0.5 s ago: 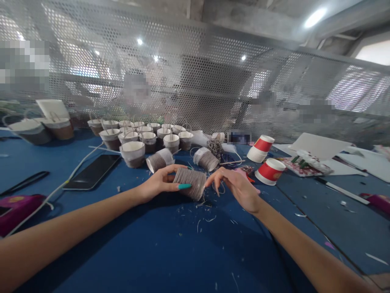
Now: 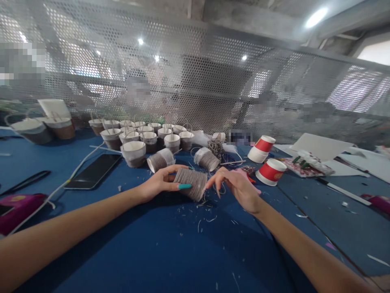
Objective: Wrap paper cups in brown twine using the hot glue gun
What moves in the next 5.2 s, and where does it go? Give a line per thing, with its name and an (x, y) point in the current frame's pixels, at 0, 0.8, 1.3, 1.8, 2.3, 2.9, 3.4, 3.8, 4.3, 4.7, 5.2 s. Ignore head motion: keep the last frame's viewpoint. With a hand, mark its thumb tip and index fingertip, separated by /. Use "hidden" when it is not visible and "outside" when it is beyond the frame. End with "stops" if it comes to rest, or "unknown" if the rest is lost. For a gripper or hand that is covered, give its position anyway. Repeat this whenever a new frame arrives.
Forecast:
twine-wrapped paper cup: (192, 184) (188, 173) (190, 180) (189, 177) (188, 176) (187, 174) (185, 168) (184, 169) (182, 166) stops
pink hot glue gun: (243, 174) hidden hidden hidden hidden hidden (239, 174) (237, 170) (230, 161) (229, 163) (229, 164)
loose strand of brown twine: (210, 187) (211, 176) (214, 179) (212, 182) stops
left hand: (184, 187)/(188, 170) (181, 186)/(183, 163) (181, 192)/(185, 169) (181, 190)/(184, 167) (181, 187)/(179, 169) (182, 185)/(182, 161) (180, 180)/(179, 158) stops
right hand: (225, 172)/(220, 195) (230, 169)/(226, 177) (227, 167)/(225, 179) (230, 169)/(230, 186) (232, 167)/(228, 188) (234, 159)/(231, 169) (239, 186)/(247, 174) unknown

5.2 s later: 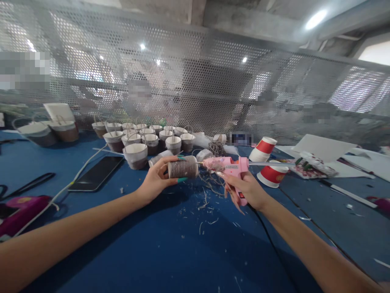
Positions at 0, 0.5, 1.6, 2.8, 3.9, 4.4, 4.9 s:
twine-wrapped paper cup: (183, 168) (182, 166) (183, 168) (184, 168) (182, 167) (183, 170) (184, 178)
pink hot glue gun: (230, 166) (230, 166) (234, 165) (233, 166) (247, 155) (246, 174) (255, 180)
left hand: (181, 181)/(177, 161) (180, 178)/(175, 159) (180, 180)/(176, 159) (180, 183)/(176, 159) (180, 176)/(176, 154) (173, 166)/(176, 155) (173, 167)/(180, 158)
right hand: (219, 176)/(229, 188) (218, 177)/(228, 187) (225, 173)/(225, 184) (222, 176)/(235, 188) (233, 162)/(236, 173) (235, 173)/(246, 165) (221, 183)/(222, 193)

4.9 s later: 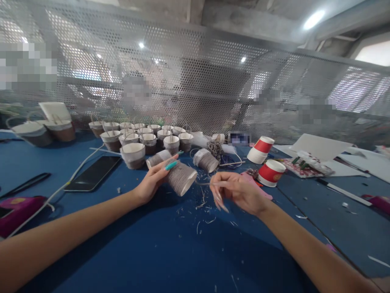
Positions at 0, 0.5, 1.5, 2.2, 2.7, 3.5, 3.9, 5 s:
left hand: (170, 167)/(178, 158) (170, 169)/(180, 161) (177, 173)/(178, 160) (179, 177)/(179, 161) (179, 179)/(180, 162) (179, 186)/(180, 165) (179, 186)/(178, 166) (178, 184)/(176, 170)
right hand: (218, 183)/(219, 192) (222, 175)/(210, 171) (225, 174)/(231, 196) (218, 178)/(227, 191) (218, 178)/(228, 191) (224, 170)/(229, 179) (223, 173)/(230, 187) (229, 168)/(231, 177)

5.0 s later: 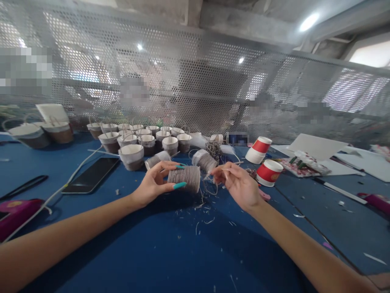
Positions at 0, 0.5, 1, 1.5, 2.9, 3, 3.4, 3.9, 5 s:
twine-wrapped paper cup: (185, 178) (181, 174) (179, 175) (181, 174) (181, 170) stops
pink hot glue gun: (253, 181) (253, 181) (253, 181) hidden (244, 178) (244, 178) (237, 155) (227, 167) (224, 169)
left hand: (177, 185)/(174, 171) (174, 177)/(177, 162) (165, 170)/(174, 162) (172, 174)/(175, 157) (176, 175)/(173, 160) (176, 175)/(174, 159) (177, 178)/(173, 159) (177, 183)/(174, 161) (175, 180)/(172, 159)
right hand: (227, 168)/(229, 177) (220, 172)/(219, 173) (220, 167)/(219, 164) (233, 160)/(228, 163) (244, 189)/(247, 180) (245, 188)/(246, 181) (233, 162)/(232, 165) (216, 177)/(224, 188) (218, 183)/(229, 187)

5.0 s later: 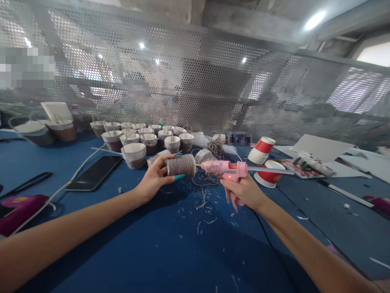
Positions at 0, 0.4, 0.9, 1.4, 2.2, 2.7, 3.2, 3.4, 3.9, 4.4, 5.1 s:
twine-wrapped paper cup: (181, 167) (180, 166) (181, 166) (183, 170) (183, 171) (184, 176) (186, 181) (182, 185) (181, 187) (181, 187) (186, 176)
pink hot glue gun: (227, 169) (226, 170) (227, 169) (230, 167) (238, 175) stops
loose strand of brown twine: (207, 183) (207, 183) (207, 183) (207, 183) (207, 183) (203, 186) (207, 192) (207, 190) (205, 186) (206, 187) (211, 179)
left hand: (177, 179)/(174, 158) (177, 175)/(173, 156) (177, 177)/(173, 157) (177, 182)/(176, 160) (178, 176)/(179, 159) (176, 173)/(181, 158) (174, 174)/(183, 163) (171, 170)/(184, 165) (172, 170)/(186, 168) (172, 171)/(186, 168) (178, 176)/(181, 162)
right hand: (221, 183)/(231, 187) (222, 184)/(232, 188) (222, 183)/(232, 187) (224, 181)/(236, 188) (232, 176)/(245, 172) (205, 191)/(215, 189) (224, 174)/(221, 191) (237, 163)/(229, 189) (232, 174)/(207, 178) (221, 181)/(207, 180) (234, 167)/(229, 172)

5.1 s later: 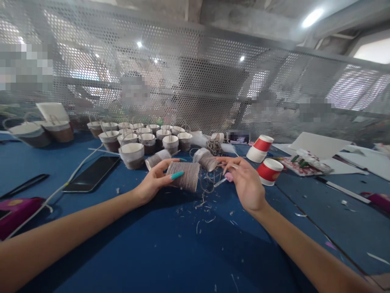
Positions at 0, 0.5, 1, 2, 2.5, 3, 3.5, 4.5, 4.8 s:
twine-wrapped paper cup: (184, 176) (184, 174) (185, 175) (186, 177) (187, 179) (187, 181) (185, 175) (179, 167) (178, 167)
loose strand of brown twine: (209, 178) (207, 183) (208, 182) (209, 180) (209, 180) (209, 179) (206, 181) (202, 189) (208, 177)
left hand: (176, 176)/(179, 162) (178, 179)/(178, 164) (178, 182)/(178, 164) (178, 187)/(178, 167) (179, 191)/(178, 169) (179, 194)/(179, 171) (178, 189)/(178, 163) (165, 163)/(172, 158) (165, 163)/(171, 158)
right hand: (232, 166)/(227, 171) (225, 172)/(226, 195) (226, 171)/(224, 188) (227, 166)/(226, 181) (227, 165)/(226, 178) (230, 163)/(228, 172) (227, 166)/(229, 182) (204, 189)/(205, 189) (217, 177)/(221, 183)

